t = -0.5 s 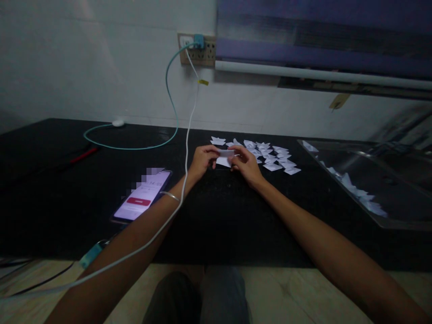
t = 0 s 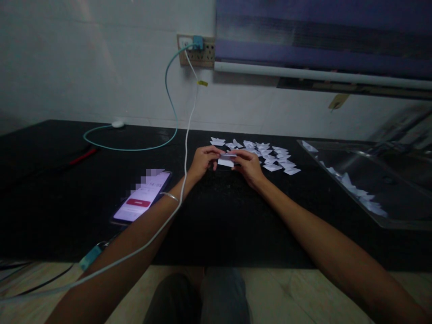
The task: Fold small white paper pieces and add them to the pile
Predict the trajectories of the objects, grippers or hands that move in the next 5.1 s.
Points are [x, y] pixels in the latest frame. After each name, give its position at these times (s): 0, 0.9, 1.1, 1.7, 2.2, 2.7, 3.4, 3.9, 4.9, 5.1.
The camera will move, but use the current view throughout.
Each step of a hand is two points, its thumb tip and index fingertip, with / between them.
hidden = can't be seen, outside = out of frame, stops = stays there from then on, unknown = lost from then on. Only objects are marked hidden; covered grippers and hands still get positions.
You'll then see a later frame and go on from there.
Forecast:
left hand: [221, 156]/[223, 155] [232, 159]/[226, 166] [233, 158]/[225, 165] [234, 155]/[224, 168] [230, 151]/[224, 164] [226, 151]/[221, 163] [231, 151]/[226, 165] [231, 153]/[227, 164] [229, 150]/[227, 160] [228, 149]/[226, 161]
right hand: [231, 157]/[230, 154] [233, 156]/[231, 150] [235, 148]/[231, 155] [227, 156]/[230, 161] [229, 152]/[230, 164] [227, 156]/[231, 165] stops

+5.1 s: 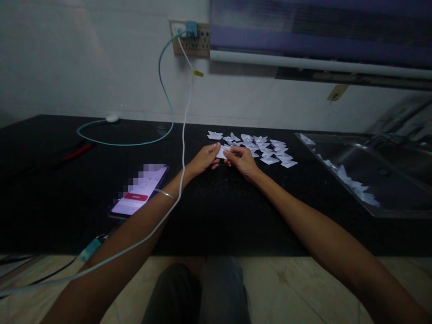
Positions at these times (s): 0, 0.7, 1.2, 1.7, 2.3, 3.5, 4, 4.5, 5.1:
right hand: [223, 151]/[227, 160] [222, 150]/[227, 160] [223, 150]/[226, 160] [220, 152]/[225, 162] [220, 154]/[225, 165] [224, 151]/[225, 159] [225, 148]/[227, 156] [221, 151]/[224, 143] [219, 158]/[219, 153]

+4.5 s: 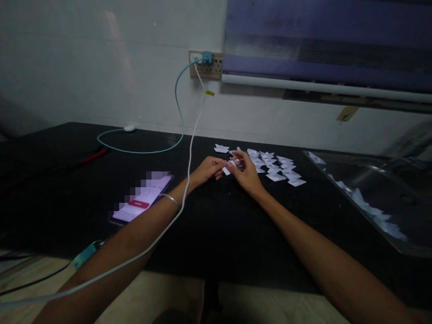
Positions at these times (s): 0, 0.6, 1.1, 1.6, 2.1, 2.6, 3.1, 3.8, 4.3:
small white folding paper: [229, 167] [227, 165] [227, 165] [232, 164] [232, 166] [232, 165] [233, 165] [234, 160] [235, 161]
left hand: [232, 163]/[221, 174] [226, 164]/[226, 169] [228, 164]/[228, 167] [232, 165]/[229, 174] [234, 167]/[228, 174] [235, 167]/[229, 176] [236, 169]/[228, 178] [234, 165]/[226, 174] [234, 166]/[227, 174]
right hand: [226, 165]/[230, 157] [223, 171]/[224, 166] [231, 166]/[228, 167] [237, 159]/[233, 162] [235, 159]/[235, 164] [235, 159]/[235, 164] [234, 159]/[236, 163] [232, 158]/[239, 157] [231, 160]/[233, 165]

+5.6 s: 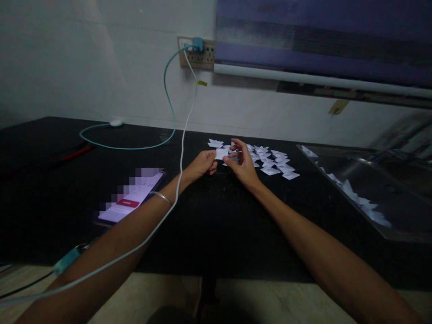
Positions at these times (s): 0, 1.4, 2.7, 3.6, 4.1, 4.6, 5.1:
small white folding paper: [221, 154] [226, 160] [219, 162] [219, 163] [222, 165] [225, 161] [226, 164]
left hand: [222, 148]/[220, 162] [223, 158]/[220, 163] [221, 155]/[218, 163] [223, 155]/[219, 165] [221, 158]/[218, 166] [225, 159]/[220, 170] [227, 162]/[221, 173]
right hand: [221, 159]/[227, 144] [225, 156]/[228, 157] [222, 164]/[215, 163] [221, 161]/[218, 160] [220, 163]/[224, 166] [224, 159]/[225, 162] [224, 158]/[225, 158]

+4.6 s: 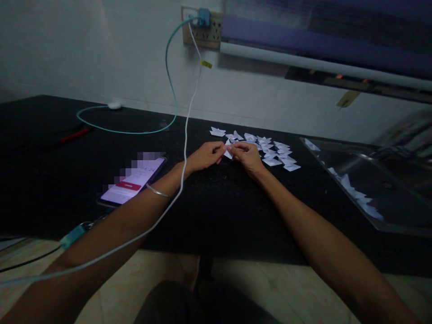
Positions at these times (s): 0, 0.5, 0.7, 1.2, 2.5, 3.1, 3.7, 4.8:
left hand: [228, 148]/[222, 158] [230, 151]/[223, 162] [231, 154]/[224, 164] [232, 152]/[223, 163] [227, 147]/[223, 157] [230, 150]/[220, 158] [228, 145]/[222, 156] [226, 156]/[230, 150]

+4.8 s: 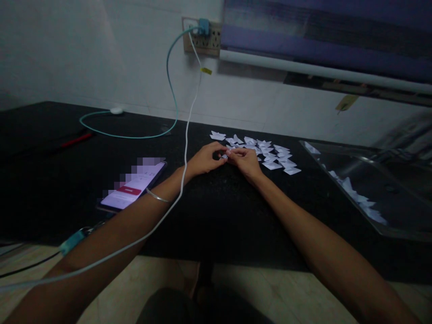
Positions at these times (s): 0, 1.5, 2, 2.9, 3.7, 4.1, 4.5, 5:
small white folding paper: [226, 155] [227, 156] [228, 157] [223, 150] [220, 148] stops
left hand: [226, 160]/[229, 154] [229, 154]/[221, 159] [229, 159]/[222, 170] [228, 154]/[219, 163] [225, 149]/[217, 161] [224, 151]/[218, 160] [225, 150]/[222, 157] [225, 142]/[218, 156]
right hand: [225, 151]/[226, 155] [225, 153]/[229, 150] [225, 152]/[231, 151] [227, 153]/[222, 146] [225, 158]/[219, 145] [229, 155]/[222, 151] [228, 158]/[218, 149] [226, 158]/[215, 146]

